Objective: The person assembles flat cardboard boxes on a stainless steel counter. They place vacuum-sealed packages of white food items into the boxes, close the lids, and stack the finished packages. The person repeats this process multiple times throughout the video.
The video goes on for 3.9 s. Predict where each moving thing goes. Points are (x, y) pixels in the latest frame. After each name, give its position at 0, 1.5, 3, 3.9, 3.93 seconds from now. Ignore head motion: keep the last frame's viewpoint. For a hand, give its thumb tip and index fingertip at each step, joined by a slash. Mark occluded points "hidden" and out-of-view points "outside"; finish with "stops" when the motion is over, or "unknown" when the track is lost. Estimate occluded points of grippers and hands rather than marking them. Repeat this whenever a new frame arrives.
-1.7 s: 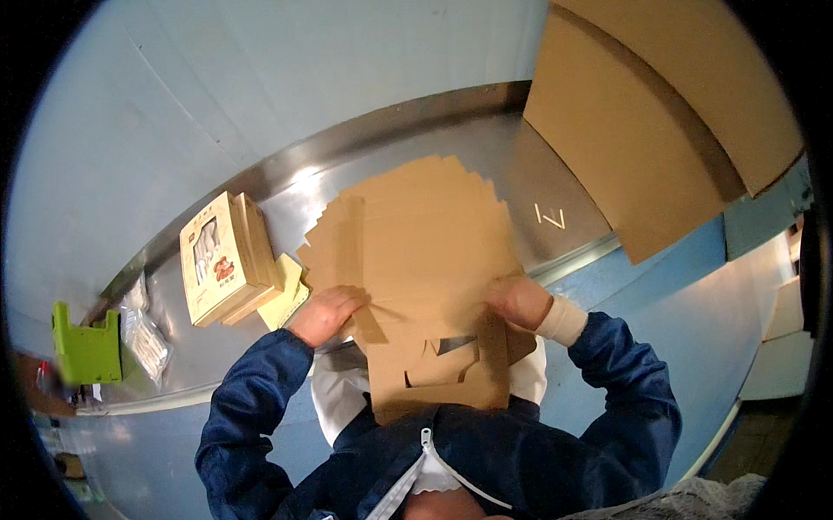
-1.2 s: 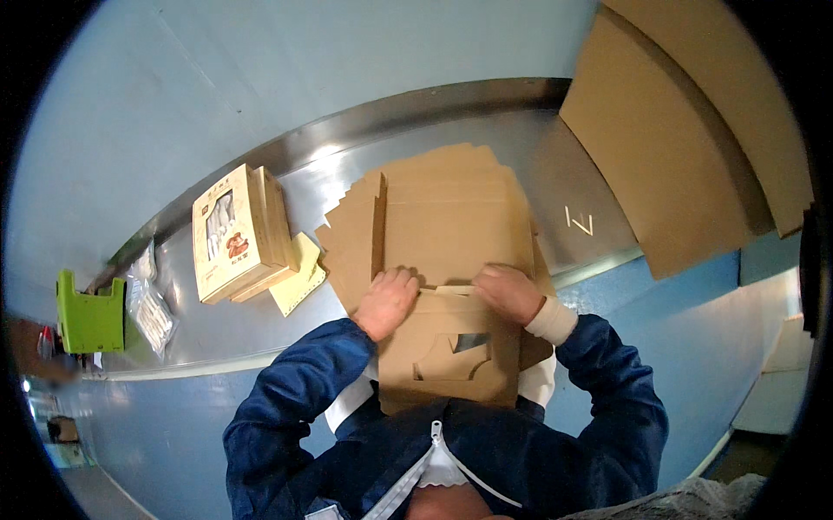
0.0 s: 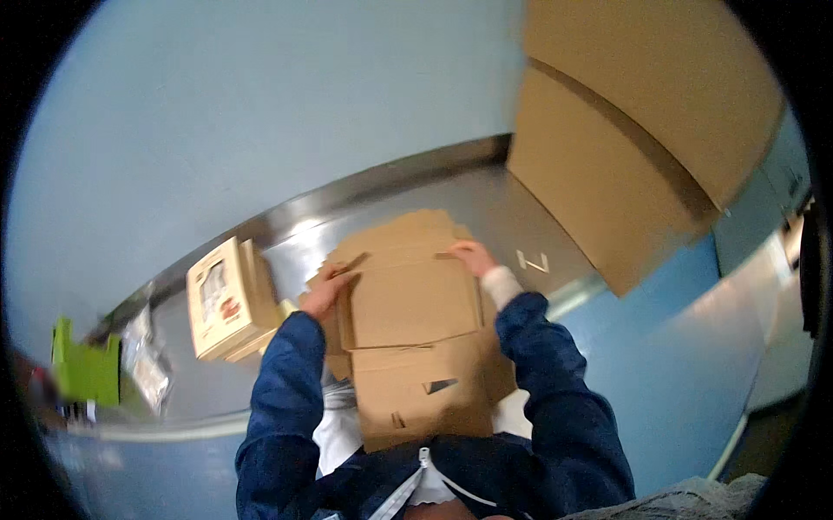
cream printed cardboard box with window: (414, 325) (418, 333) (408, 335) (404, 345) (404, 345)
cream printed cardboard box with window: (219, 298) (219, 298) (173, 280) (272, 290) (274, 289)
left hand: (351, 275)/(350, 263) (370, 273)/(367, 270) (137, 351)/(128, 338) (217, 378)/(193, 344) (215, 377)/(190, 344)
right hand: (453, 249)/(451, 249) (435, 263)/(440, 258) (441, 259)/(441, 257) (349, 288)/(354, 306) (352, 288)/(357, 305)

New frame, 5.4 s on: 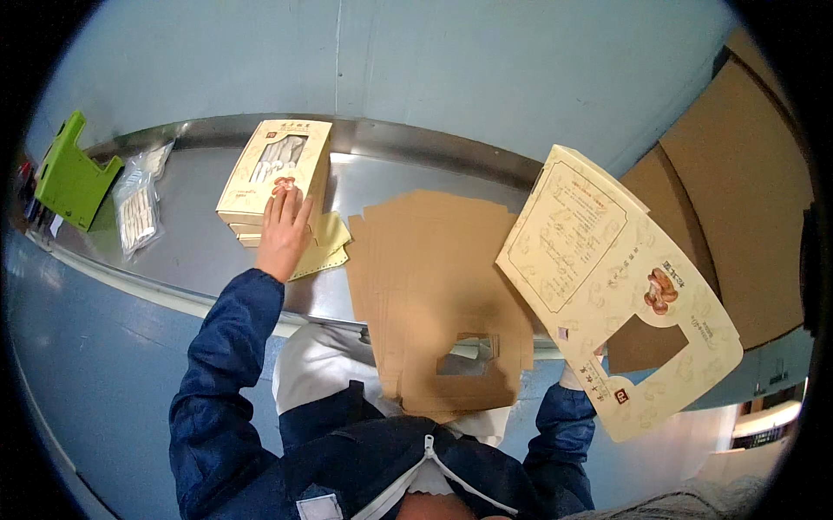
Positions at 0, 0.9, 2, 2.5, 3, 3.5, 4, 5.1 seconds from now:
cream printed cardboard box with window: (609, 279) (526, 286) (450, 291) (468, 294) (466, 296) (445, 331) (457, 304) (435, 319)
vacuum-sealed pack of white food: (138, 216) (138, 216) (138, 216) (149, 212) (129, 189) (402, 249) (504, 252) (479, 280)
left hand: (308, 229)/(312, 199) (438, 250)/(439, 246) (205, 233)/(212, 231) (166, 230)/(175, 229) (131, 243)/(132, 242) (345, 296)/(342, 297) (419, 253)/(424, 242) (431, 243)/(432, 220)
right hand: (584, 305)/(585, 293) (553, 290)/(549, 283) (477, 302)/(478, 299) (489, 303)/(491, 302) (480, 300)/(482, 299) (494, 231)/(496, 211) (548, 219)/(534, 212) (506, 261)/(518, 253)

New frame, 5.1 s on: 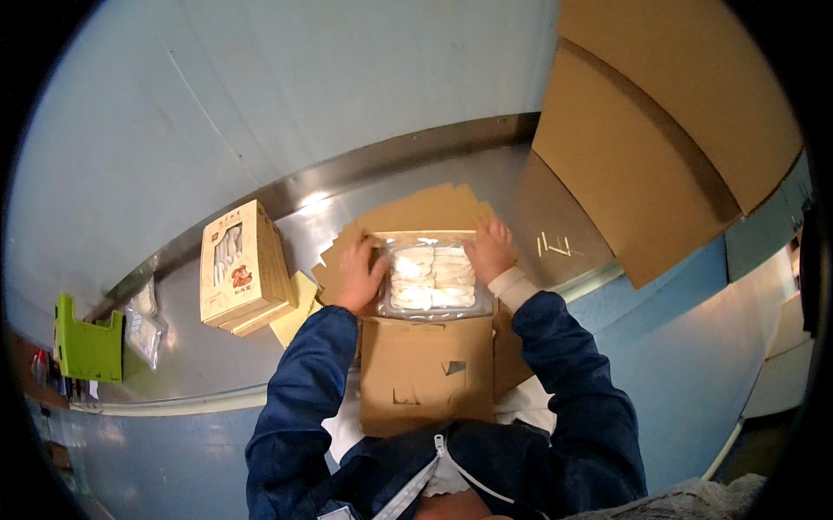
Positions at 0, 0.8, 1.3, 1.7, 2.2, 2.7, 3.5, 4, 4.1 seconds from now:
cream printed cardboard box with window: (427, 325) (427, 322) (439, 330) (435, 295) (436, 296) (443, 334) (434, 344) (420, 280) (415, 282)
vacuum-sealed pack of white food: (432, 277) (423, 274) (422, 280) (436, 303) (440, 297) (448, 331) (438, 361) hidden hidden
left hand: (386, 260)/(378, 239) (361, 333)/(370, 304) (365, 346)/(378, 316) (373, 319)/(356, 286) (406, 285)/(390, 255) (411, 320)/(393, 297) (371, 344)/(363, 309) (351, 336)/(363, 315) (351, 337)/(363, 317)
right hand: (467, 239)/(477, 224) (490, 282)/(491, 262) (494, 282)/(493, 260) (502, 315)/(504, 282) (447, 275)/(460, 239) (456, 309)/(472, 280) (493, 322)/(498, 275) (495, 314)/(494, 297) (491, 308)/(491, 299)

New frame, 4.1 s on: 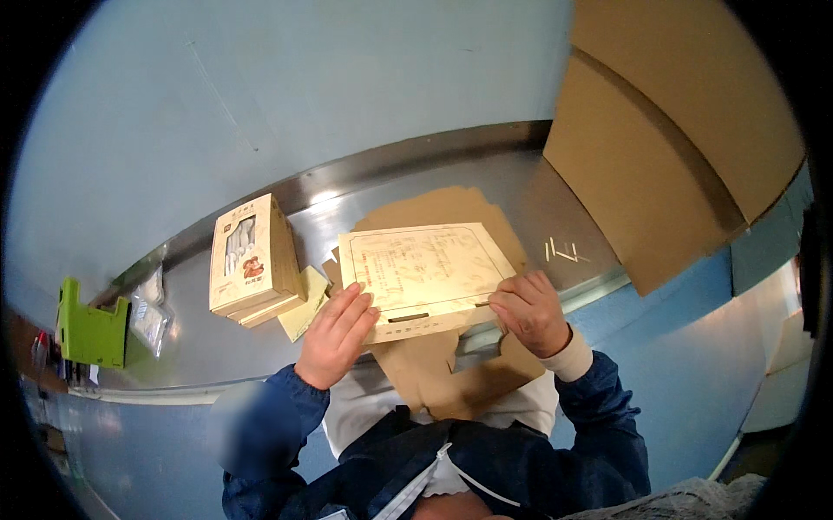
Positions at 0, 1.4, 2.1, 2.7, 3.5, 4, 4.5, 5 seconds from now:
cream printed cardboard box with window: (427, 277) (238, 244) stops
cream printed cardboard box with window: (442, 344) (437, 297) (440, 293) (430, 300) stops
left hand: (361, 329)/(374, 310) (207, 286)/(195, 287) (352, 290)/(351, 282) (394, 296)/(375, 272) (381, 335)/(383, 323) (409, 328)/(406, 322) stops
right hand: (500, 308)/(500, 298) (500, 260)/(516, 242) (513, 254)/(506, 242) (474, 278)/(484, 251) (498, 320)/(492, 315) (474, 321)/(474, 319) stops

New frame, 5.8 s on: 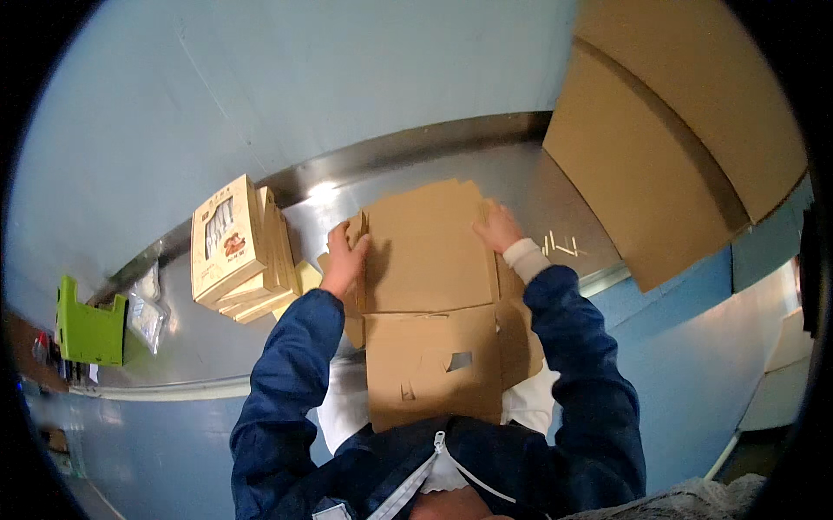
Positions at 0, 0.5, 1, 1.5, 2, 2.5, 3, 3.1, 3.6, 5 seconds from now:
cream printed cardboard box with window: (429, 296) (438, 301) (435, 312) (423, 309) (429, 301) (443, 300) (454, 289) (454, 289) (442, 297) (435, 325)
vacuum-sealed pack of white food: (147, 321) (147, 321) (147, 321) (147, 321) (147, 321) (147, 321) (145, 320) (149, 324) (147, 378) (426, 254)
left hand: (374, 238)/(361, 224) (376, 231)/(373, 226) (390, 252)/(390, 239) (389, 246)/(378, 229) (382, 283)/(369, 265) (193, 316)/(182, 312) (181, 305)/(168, 310) (181, 311)/(168, 311) (114, 382)/(106, 378) (359, 263)/(363, 255)
right hand: (478, 228)/(485, 215) (480, 219)/(481, 212) (459, 246)/(473, 237) (476, 234)/(475, 211) (469, 248)/(475, 210) (481, 248)/(487, 212) (485, 247)/(491, 210) (486, 247)/(491, 211) (483, 243)/(486, 209) (483, 198)/(463, 195)

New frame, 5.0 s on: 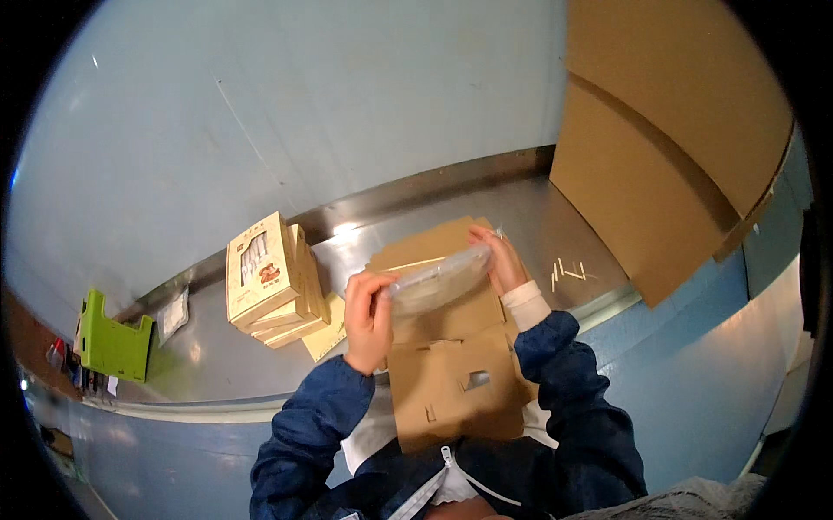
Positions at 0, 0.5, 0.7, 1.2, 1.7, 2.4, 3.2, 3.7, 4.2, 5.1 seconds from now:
cream printed cardboard box with window: (449, 341) (449, 344) (446, 342) (448, 343) (443, 326) (443, 317) (444, 338) (448, 326) (387, 281) (376, 289)
vacuum-sealed pack of white food: (440, 279) (439, 305) (441, 308) (441, 308) (429, 286) (448, 329) (458, 334) (448, 322) hidden hidden
left hand: (381, 288)/(386, 281) (388, 280)/(385, 277) (391, 282)/(382, 272) (402, 308)/(386, 285) (383, 343)/(386, 309) (388, 349)/(378, 322) (424, 321)/(409, 296) (411, 318)/(404, 307) (378, 303)/(413, 304) (363, 308)/(393, 309)
right hand: (490, 230)/(473, 228) (475, 257)/(481, 246) (471, 264)/(481, 246) (484, 261)/(491, 251) (484, 270)/(481, 258) (507, 337)/(507, 308) (461, 311)/(472, 280) (496, 260)/(493, 248) (433, 335)/(432, 326) (533, 265)/(534, 264)

